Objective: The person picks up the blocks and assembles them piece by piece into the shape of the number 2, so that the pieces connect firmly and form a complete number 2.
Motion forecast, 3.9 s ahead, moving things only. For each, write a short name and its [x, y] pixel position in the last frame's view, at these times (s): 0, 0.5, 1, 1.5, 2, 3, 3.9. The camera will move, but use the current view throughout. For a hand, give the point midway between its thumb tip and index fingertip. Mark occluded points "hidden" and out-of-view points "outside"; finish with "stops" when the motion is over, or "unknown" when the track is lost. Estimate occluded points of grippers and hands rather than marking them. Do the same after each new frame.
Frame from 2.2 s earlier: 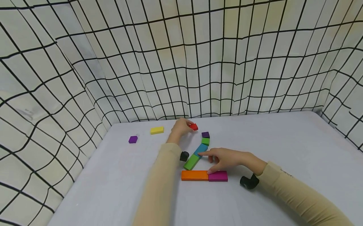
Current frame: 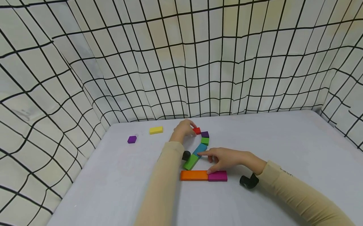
left hand: [189, 132] [189, 131] [189, 131] [189, 131] [189, 131] [182, 123] [163, 121]

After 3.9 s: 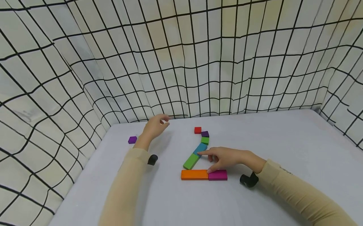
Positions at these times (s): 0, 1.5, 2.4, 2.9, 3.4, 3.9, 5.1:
yellow rectangular block: hidden [157, 130] [158, 131] [161, 130] [167, 129] [172, 128] [182, 128]
left hand: [163, 121] [152, 129] [150, 130] [154, 129] [160, 128] [165, 128] [174, 128]

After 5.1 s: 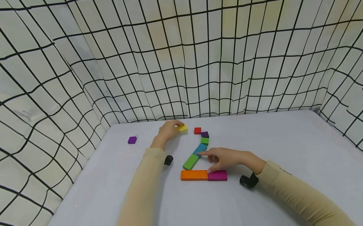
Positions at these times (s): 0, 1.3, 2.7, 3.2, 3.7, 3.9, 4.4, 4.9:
yellow rectangular block: [181, 129] [187, 132] stops
left hand: [174, 128] [179, 131] [181, 131] [180, 131] [178, 131] [177, 131] [178, 132] [176, 129]

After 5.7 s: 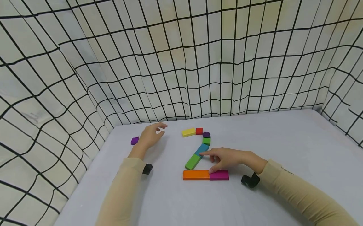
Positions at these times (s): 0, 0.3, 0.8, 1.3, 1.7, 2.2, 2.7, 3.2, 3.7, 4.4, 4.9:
small bright purple block: [135, 141] [135, 141] [135, 141] [135, 141] [135, 140] [136, 140] [137, 139] [140, 134] [147, 131] [153, 127] [163, 127]
left hand: [159, 129] [145, 128] [130, 132] [126, 136] [129, 138] [129, 141] [130, 139] [134, 133] [141, 130] [147, 126] [157, 126]

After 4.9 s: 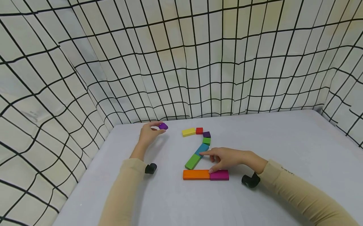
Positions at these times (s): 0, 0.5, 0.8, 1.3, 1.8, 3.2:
small bright purple block: [163, 126] [170, 126] [172, 124] [174, 126] [176, 129] [178, 134]
left hand: [157, 126] [164, 125] [167, 123] [169, 125] [171, 128] [172, 135]

